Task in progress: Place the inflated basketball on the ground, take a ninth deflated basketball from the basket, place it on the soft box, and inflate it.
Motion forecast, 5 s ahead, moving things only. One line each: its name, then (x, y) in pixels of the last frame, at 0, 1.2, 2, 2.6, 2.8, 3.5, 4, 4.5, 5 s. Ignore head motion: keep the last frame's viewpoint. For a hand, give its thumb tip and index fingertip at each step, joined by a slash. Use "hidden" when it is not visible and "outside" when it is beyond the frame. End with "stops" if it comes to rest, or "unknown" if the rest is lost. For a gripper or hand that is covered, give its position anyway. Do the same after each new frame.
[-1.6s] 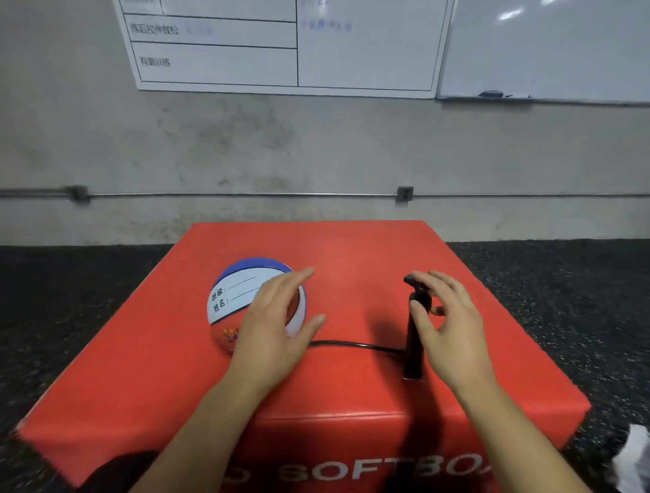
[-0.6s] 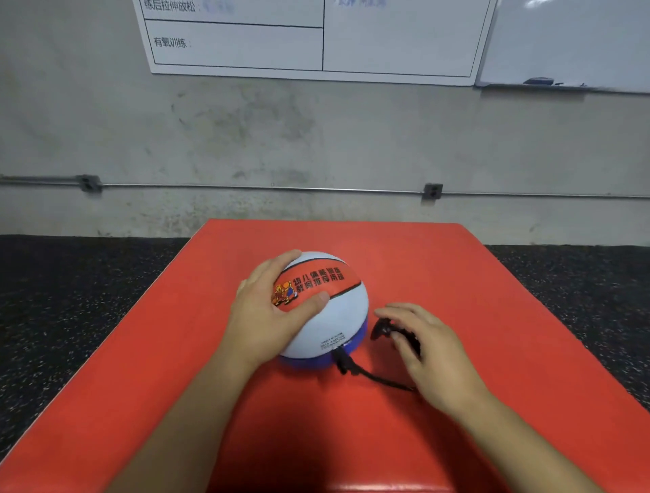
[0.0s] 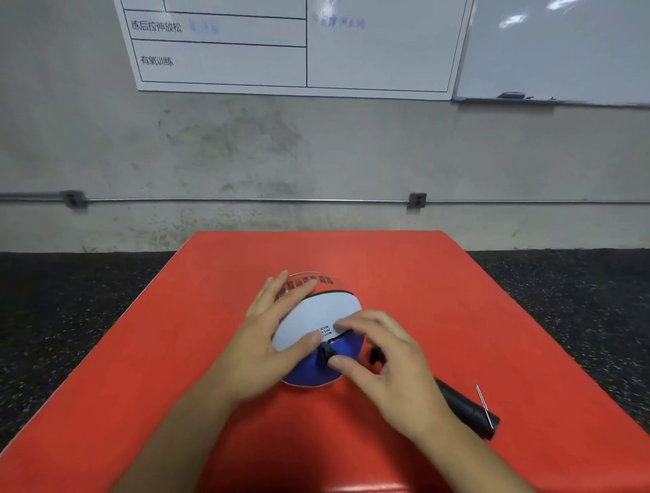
inflated red, white and blue basketball: (313, 329) (298, 308) (290, 301) (212, 343) (208, 343) outside hidden outside outside
black hand pump with hose: (447, 396) (416, 381) (426, 384) (407, 386) stops
left hand: (318, 333)/(317, 282) (324, 323)/(325, 276) (308, 318)/(292, 270) (202, 334)/(200, 298) (192, 336)/(181, 293) outside unknown
right hand: (332, 356)/(336, 326) (340, 302)/(334, 289) (357, 292)/(359, 267) (262, 345)/(270, 297) (255, 354)/(271, 297) outside/(75, 360) outside outside outside

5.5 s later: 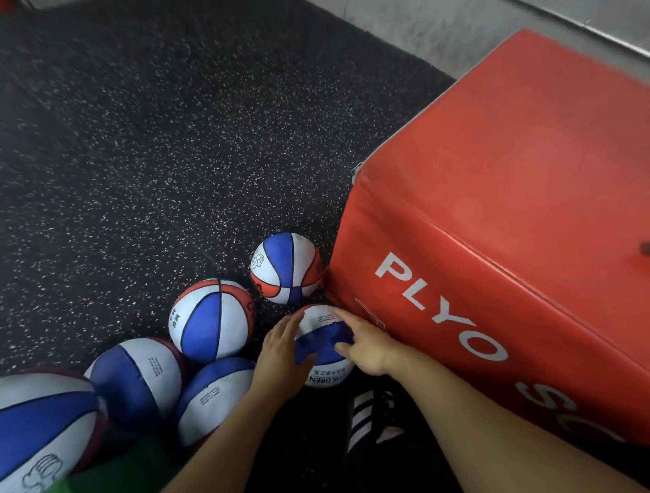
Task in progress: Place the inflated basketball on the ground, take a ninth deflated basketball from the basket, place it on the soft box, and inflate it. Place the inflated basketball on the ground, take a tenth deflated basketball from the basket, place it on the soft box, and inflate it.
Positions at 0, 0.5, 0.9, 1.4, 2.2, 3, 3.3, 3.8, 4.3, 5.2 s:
inflated red, white and blue basketball: (320, 346) (344, 389) hidden hidden hidden hidden hidden hidden hidden hidden
left hand: (316, 356)/(303, 313) (434, 283)/(413, 217) outside unknown
right hand: (335, 345)/(334, 307) (481, 298)/(490, 252) outside unknown

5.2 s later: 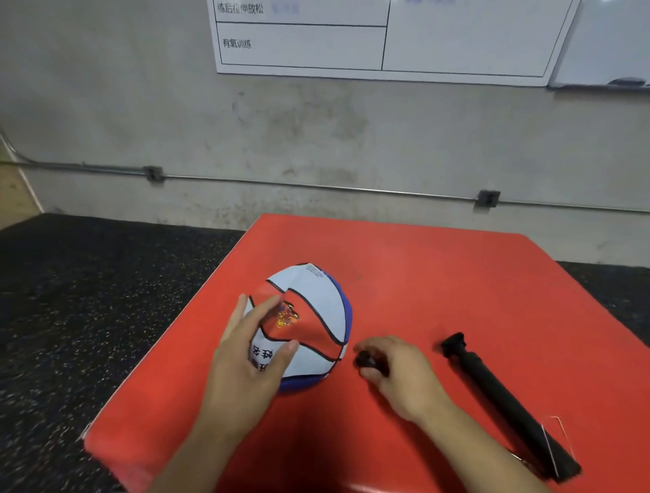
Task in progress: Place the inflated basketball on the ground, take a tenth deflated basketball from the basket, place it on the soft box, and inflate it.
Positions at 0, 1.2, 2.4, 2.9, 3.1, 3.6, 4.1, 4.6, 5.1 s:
deflated red, white and blue basketball: (299, 325) (385, 361) (385, 359) (387, 340) (390, 340) (390, 343) (394, 347) stops
black hand pump with hose: (508, 405) (544, 426) (549, 447) (535, 443) (536, 446) (547, 452) (560, 461) (574, 467) (579, 476)
left hand: (292, 345)/(285, 299) (382, 372)/(348, 294) (397, 357)/(375, 293) (411, 374)/(394, 294) (414, 366)/(396, 295) (409, 359)/(398, 301) (422, 362)/(409, 309) (432, 367)/(419, 312) (432, 359)/(415, 306)
right hand: (362, 372)/(354, 347) (465, 337)/(450, 323) (465, 328)/(449, 316) (457, 332)/(444, 313) (457, 331)/(442, 316) (456, 333)/(439, 323) (464, 334)/(448, 327) (464, 339)/(448, 331) (446, 334)/(437, 326)

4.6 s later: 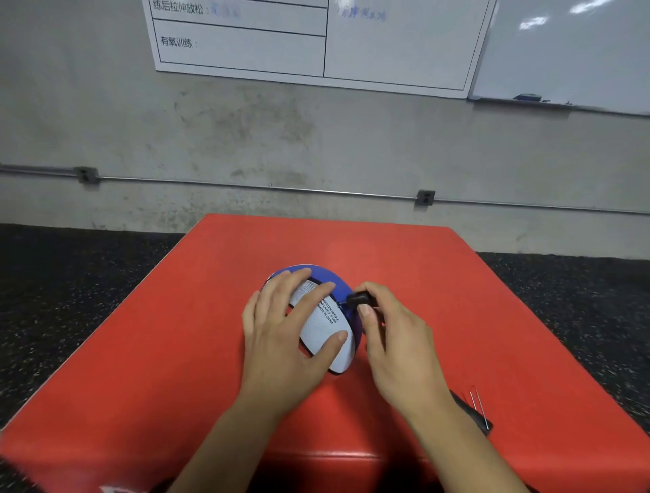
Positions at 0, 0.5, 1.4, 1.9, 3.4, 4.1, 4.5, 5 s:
deflated red, white and blue basketball: (310, 320) (308, 321) (302, 322) (300, 321) (341, 298) (321, 297) stops
black hand pump with hose: (464, 409) (464, 413) (334, 299) (324, 301) (470, 351) (471, 359) (500, 361) (520, 363)
left hand: (341, 333)/(331, 287) (341, 326)/(329, 282) (333, 327)/(321, 283) (330, 329)/(315, 282) (372, 328)/(358, 274) (474, 354)/(501, 315) (503, 368)/(520, 323) (501, 377)/(523, 336)
right hand: (366, 306)/(352, 300) (351, 303)/(342, 296) (335, 302)/(325, 304) (321, 304)/(318, 303) (448, 327)/(458, 305) (472, 344)/(476, 329) (541, 336)/(535, 312) outside/(648, 253)

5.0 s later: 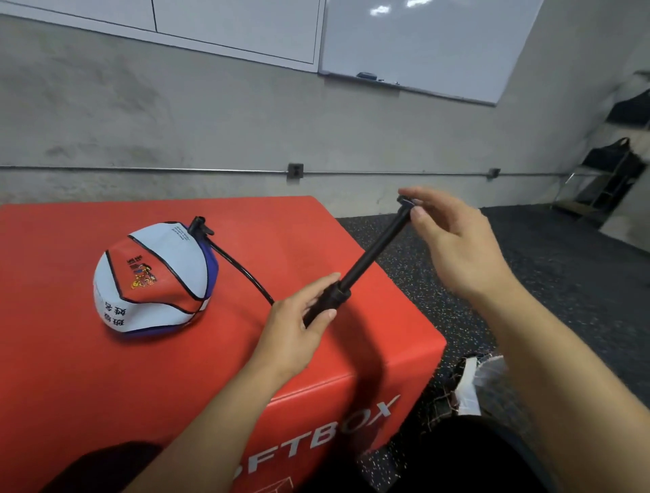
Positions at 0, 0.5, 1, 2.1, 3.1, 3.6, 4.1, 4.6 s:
black hand pump with hose: (333, 297) (329, 307) (319, 304) (317, 304) (319, 302) (326, 305) (325, 302) (320, 303)
right hand: (415, 210)/(399, 192) (378, 265)/(368, 245) (349, 274)/(344, 255) (342, 279)/(336, 263) (359, 264)/(356, 245) (369, 267)/(368, 245) (389, 244)/(388, 224) (348, 284)/(344, 265)

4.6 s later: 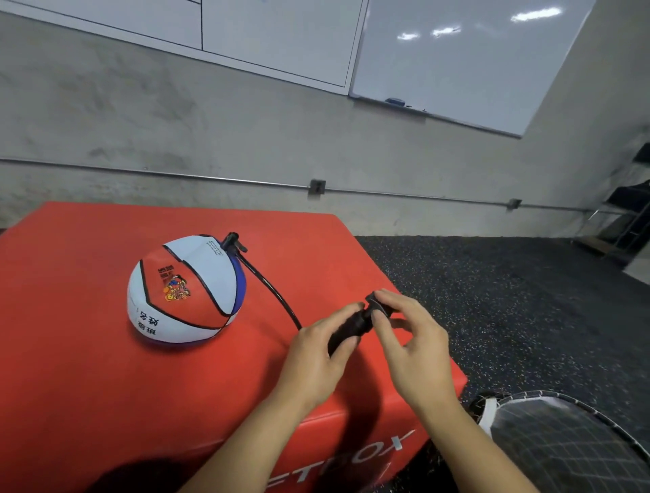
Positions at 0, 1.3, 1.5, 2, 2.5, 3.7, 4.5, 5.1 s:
black hand pump with hose: (347, 330) (347, 327) (354, 329) (359, 333) (349, 332) (349, 332) (362, 331) (352, 332)
left hand: (351, 337)/(357, 301) (352, 333)/(355, 297) (355, 339)/(361, 303) (357, 342)/(366, 309) (355, 338)/(362, 305) (366, 337)/(361, 309) (365, 340)/(370, 317) (364, 338)/(356, 303)
right hand: (377, 314)/(375, 295) (376, 309)/(371, 290) (416, 280)/(411, 260) (436, 295)/(440, 263) (378, 324)/(377, 299) (392, 310)/(386, 290) (462, 270)/(463, 246) (391, 317)/(389, 289)

